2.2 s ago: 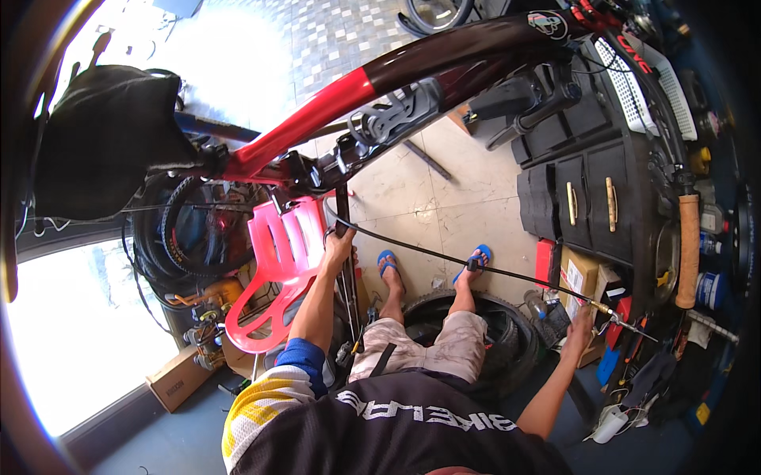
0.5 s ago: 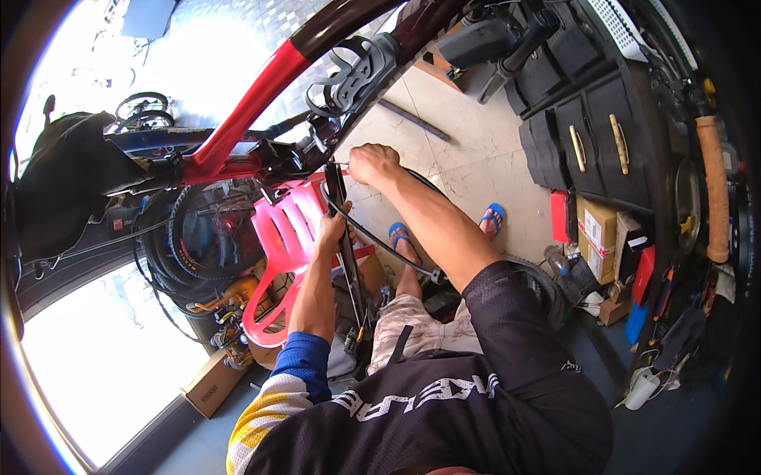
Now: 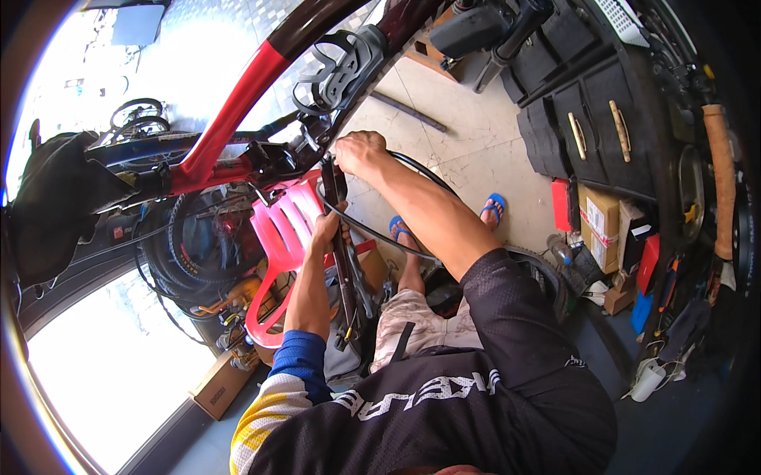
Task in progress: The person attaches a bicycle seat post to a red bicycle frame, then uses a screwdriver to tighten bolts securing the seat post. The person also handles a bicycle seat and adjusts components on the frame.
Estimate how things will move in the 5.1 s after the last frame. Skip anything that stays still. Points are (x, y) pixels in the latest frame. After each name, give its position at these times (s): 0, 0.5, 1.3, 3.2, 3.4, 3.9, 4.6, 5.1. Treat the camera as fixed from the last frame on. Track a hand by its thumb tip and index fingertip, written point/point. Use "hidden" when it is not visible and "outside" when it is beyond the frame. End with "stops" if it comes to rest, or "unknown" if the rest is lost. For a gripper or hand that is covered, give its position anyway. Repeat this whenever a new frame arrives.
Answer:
metal hex key multi-tool: (334, 158) (343, 167) (346, 175) (343, 167) (341, 165) (336, 159) (339, 160) (342, 161)
black brake hose: (426, 258) (417, 258) (418, 254) (408, 249) (407, 247) (402, 231) (404, 236) (404, 238)
right hand: (347, 159)/(346, 161) (352, 171)/(357, 170) (360, 175)/(361, 176) (353, 166)/(355, 167) (351, 164)/(353, 165) stops

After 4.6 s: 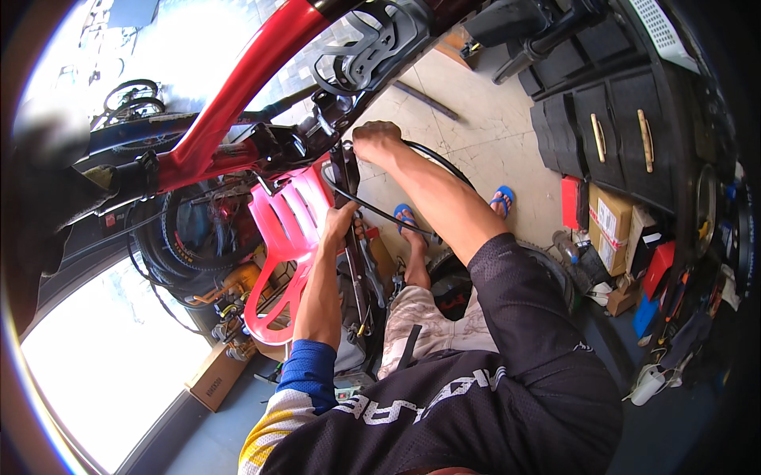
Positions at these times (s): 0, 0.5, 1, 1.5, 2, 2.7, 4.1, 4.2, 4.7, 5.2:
black rear swingarm: (353, 243) (355, 244) (354, 244) (361, 238) (370, 234) (375, 234) (374, 232) (372, 230) (376, 233) (374, 220)
metal hex key multi-tool: (352, 145) (355, 147) (353, 149) (364, 155) (357, 145) (345, 154) (404, 138) (438, 154) (676, 259) hidden
black brake hose: (430, 235) (430, 236) (426, 237) (424, 255) (438, 241) (423, 232) (426, 265) (425, 270) (475, 212) (475, 212)
left hand: (358, 203)/(355, 212) (359, 202)/(356, 212) (359, 202)/(357, 212) (364, 198)/(360, 208) (370, 194)/(367, 203) (372, 190)/(370, 203) (372, 203)/(369, 214) (369, 202)/(368, 213) (368, 194)/(364, 208) (366, 202)/(361, 218)
right hand: (363, 143)/(362, 143) (364, 148)/(365, 144) (363, 152)/(364, 149) (372, 164)/(384, 164) (362, 151)/(377, 150) (355, 161)/(365, 166) (402, 147)/(416, 144) (431, 162)/(445, 162) (662, 240)/(659, 232) (611, 244)/(614, 257)

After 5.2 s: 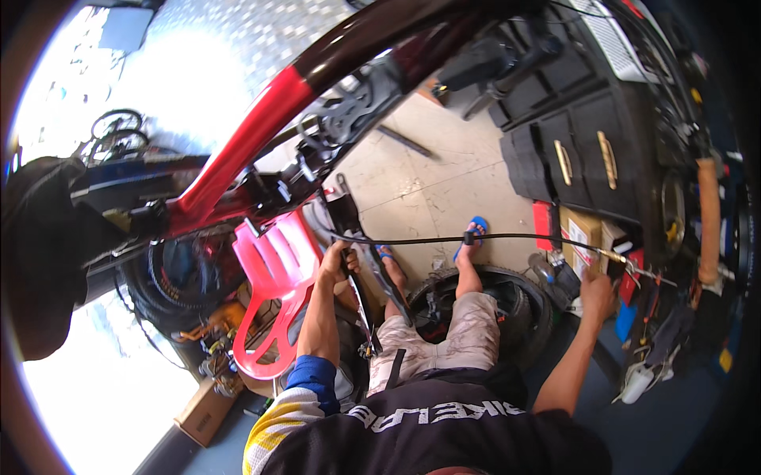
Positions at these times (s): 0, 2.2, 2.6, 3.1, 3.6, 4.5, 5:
black rear swingarm: (357, 255) (284, 258) (246, 252) (240, 247) (256, 248) (334, 197) (333, 180)
left hand: (349, 238)/(345, 254) (359, 235)/(358, 244) (356, 241)/(353, 249) (359, 242)/(356, 247) (361, 240)/(359, 245) (356, 194)/(352, 196) (341, 182)/(330, 180)
right hand: (584, 260)/(589, 272) (344, 195)/(329, 179) (336, 188)/(339, 178) (331, 174)/(335, 175) (329, 170)/(332, 174) (488, 259)/(486, 252) (494, 265)/(492, 258)

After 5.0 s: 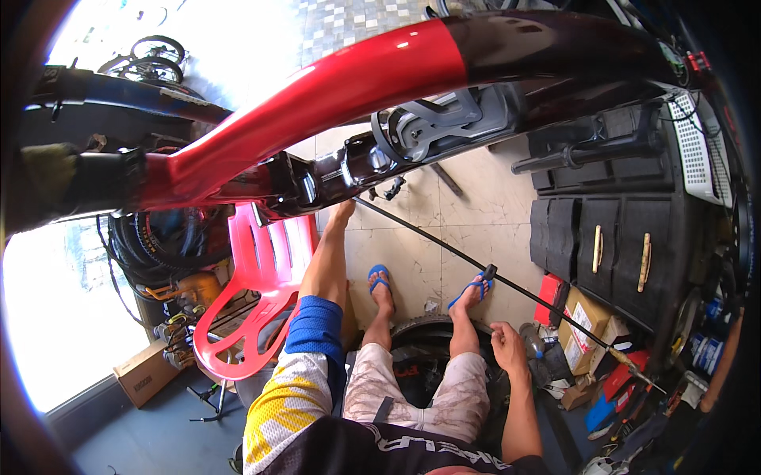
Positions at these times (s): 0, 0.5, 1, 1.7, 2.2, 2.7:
red and black bicycle frame: (454, 52) (454, 52) (454, 52) (456, 52) (407, 1) outside
black rear swingarm: (371, 194) (332, 286) stops
left hand: (361, 194)/(350, 188) (386, 286)/(381, 280) (279, 232)/(280, 231) (99, 59)/(98, 59) (103, 29)/(94, 34) (99, 16)/(89, 32)
right hand: (495, 333)/(495, 325) (520, 345)/(522, 334) (579, 377)/(579, 372) (712, 171)/(717, 139) unknown

